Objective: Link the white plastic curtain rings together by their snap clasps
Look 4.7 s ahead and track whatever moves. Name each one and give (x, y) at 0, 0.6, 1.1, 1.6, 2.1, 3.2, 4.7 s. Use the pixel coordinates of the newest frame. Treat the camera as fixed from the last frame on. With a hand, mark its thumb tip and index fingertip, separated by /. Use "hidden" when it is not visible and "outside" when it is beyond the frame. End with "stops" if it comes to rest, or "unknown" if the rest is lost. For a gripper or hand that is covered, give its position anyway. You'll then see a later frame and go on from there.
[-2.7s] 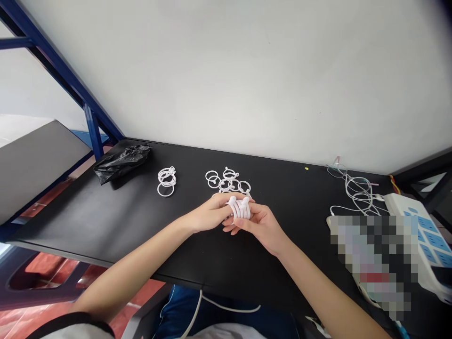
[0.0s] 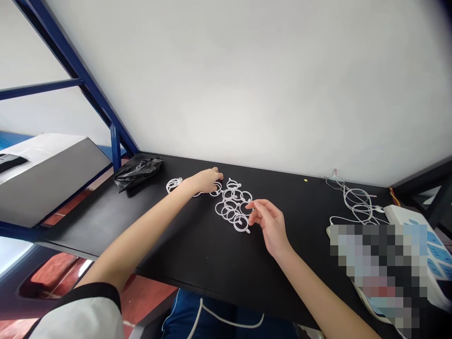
bunch of white curtain rings: hidden (236, 200) (235, 213) (244, 203) (246, 203) (230, 183) (244, 204)
left hand: (216, 186)/(223, 181) (236, 199)/(238, 200) (239, 210)/(242, 208) (247, 205)/(242, 208) (247, 204)/(243, 212) (238, 188)/(233, 193) (254, 220)/(247, 228)
right hand: (255, 201)/(251, 207) (245, 207)/(247, 202) (234, 223)/(240, 216) (247, 205)/(250, 207) (248, 207)/(250, 206) (256, 203)/(255, 200) (245, 207)/(236, 205)

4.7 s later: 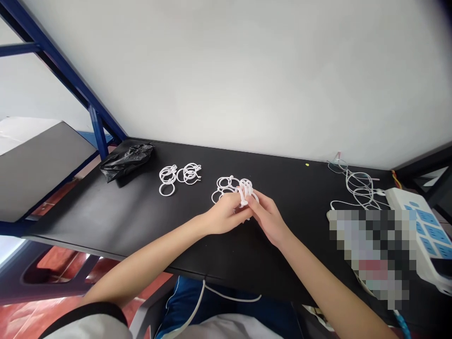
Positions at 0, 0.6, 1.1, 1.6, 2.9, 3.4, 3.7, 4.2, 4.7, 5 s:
bunch of white curtain rings: (244, 192) (244, 203) (244, 205) (235, 193) (240, 191) (244, 200) (246, 205) (245, 211) stops
left hand: (255, 208)/(248, 217) (256, 196)/(257, 213) (255, 213)/(258, 218) (248, 194)/(246, 203) (246, 191)/(253, 196) (255, 209)/(263, 213) (256, 210)/(266, 224) (254, 203)/(266, 229) (254, 216)/(265, 230) (255, 213)/(255, 242)
right hand: (246, 195)/(236, 193) (248, 196)/(241, 186) (260, 187)/(241, 182) (247, 181)/(247, 180) (247, 191)/(256, 200) (248, 197)/(243, 178) (241, 203)/(229, 192) (242, 211)/(227, 199) (243, 206)/(230, 196) (252, 222)/(234, 197)

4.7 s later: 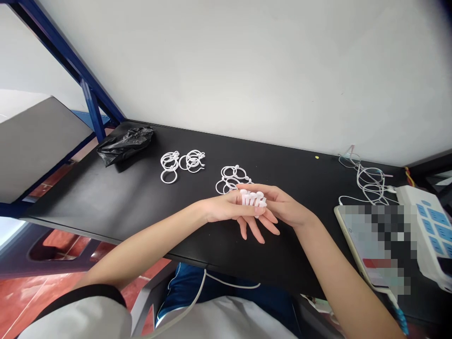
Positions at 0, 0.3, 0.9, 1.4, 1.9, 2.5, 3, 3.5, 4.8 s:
bunch of white curtain rings: (253, 201) (254, 205) (250, 200) (250, 205) (250, 218) (247, 209) (248, 218) (250, 224) (251, 214)
left hand: (267, 210)/(276, 225) (268, 208)/(265, 237) (266, 198)/(267, 218) (266, 211)/(265, 230) (256, 235)/(250, 248) (249, 225)/(248, 228) (246, 234)/(249, 239) (243, 239)/(251, 248) (248, 219)/(245, 227)
right hand: (253, 199)/(238, 187) (264, 217)/(243, 189) (257, 206)/(238, 183) (264, 225)/(241, 190) (256, 248)/(255, 221) (250, 233)/(252, 215) (261, 235)/(245, 235) (265, 202)/(267, 238) (266, 193)/(250, 201)

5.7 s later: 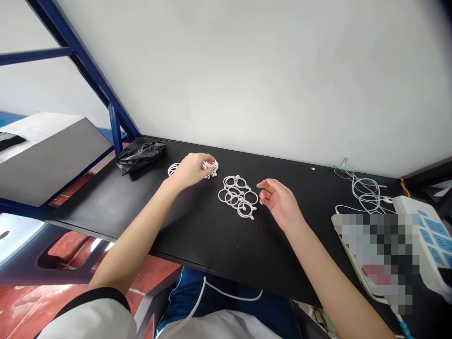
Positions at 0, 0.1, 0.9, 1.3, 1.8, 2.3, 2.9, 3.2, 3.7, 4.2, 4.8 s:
bunch of white curtain rings: (210, 168) (215, 166) (223, 160) stops
bunch of white curtain rings: hidden hidden (230, 181) (226, 179) (225, 184) (226, 182) (229, 180) (228, 182) (228, 174) (229, 194) (230, 199)
small stack of white curtain rings: hidden hidden (251, 196) (257, 192) (239, 184) (257, 185) (267, 183) (263, 178) (256, 186) (257, 187) (246, 195)
left hand: (214, 167)/(214, 165) (215, 165)/(216, 164) (225, 189)/(234, 191) (225, 183)/(228, 187) (230, 189)/(229, 191) (226, 185)/(227, 188) (226, 185)/(230, 186) (228, 188)/(229, 187) (229, 181)/(229, 181) (224, 198)/(229, 200) (230, 205)/(231, 207)
right hand: (267, 179)/(264, 184) (268, 178)/(266, 183) (253, 195)/(254, 192) (261, 190)/(261, 194) (239, 183)/(243, 184) (261, 181)/(261, 185) (267, 178)/(270, 175) (263, 176)/(262, 178) (257, 184)/(259, 184) (261, 185)/(260, 185) (248, 190)/(250, 193)

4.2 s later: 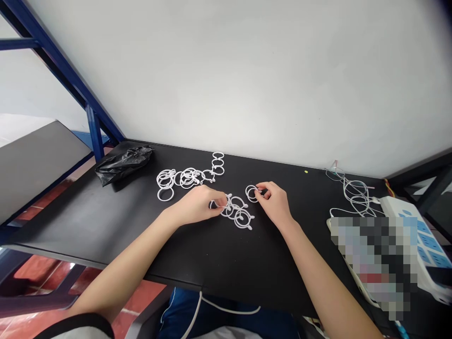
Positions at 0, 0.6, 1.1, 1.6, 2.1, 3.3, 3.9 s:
bunch of white curtain rings: (224, 203) (225, 208) (226, 188) (228, 198) (227, 196) (236, 203) (235, 211)
small stack of white curtain rings: (252, 193) (242, 203) (247, 201) (247, 199) (244, 204) hidden hidden
left hand: (219, 207)/(224, 210) (226, 215)/(227, 217) (228, 192)/(224, 189) (233, 192)/(231, 184) (236, 197)/(235, 189) (243, 220)/(244, 182) (245, 225)/(244, 180)
right hand: (257, 191)/(255, 191) (244, 197)/(245, 200) (250, 198)/(247, 199) (253, 197)/(246, 195) (246, 198)/(240, 199) (235, 208)/(227, 201) (235, 202)/(224, 199)

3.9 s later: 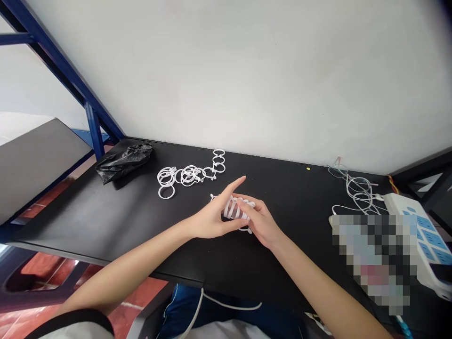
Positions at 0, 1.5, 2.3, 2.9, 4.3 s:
bunch of white curtain rings: (237, 209) (235, 228) (237, 230) (242, 207) (233, 183)
left hand: (247, 223)/(246, 177) (235, 229)/(259, 198) (235, 220)/(245, 201) (237, 202)/(246, 181) (217, 200)/(219, 198)
right hand: (237, 199)/(226, 196) (240, 257)/(231, 234) (241, 262)/(232, 244) (252, 220)/(239, 217) (242, 211)/(246, 208)

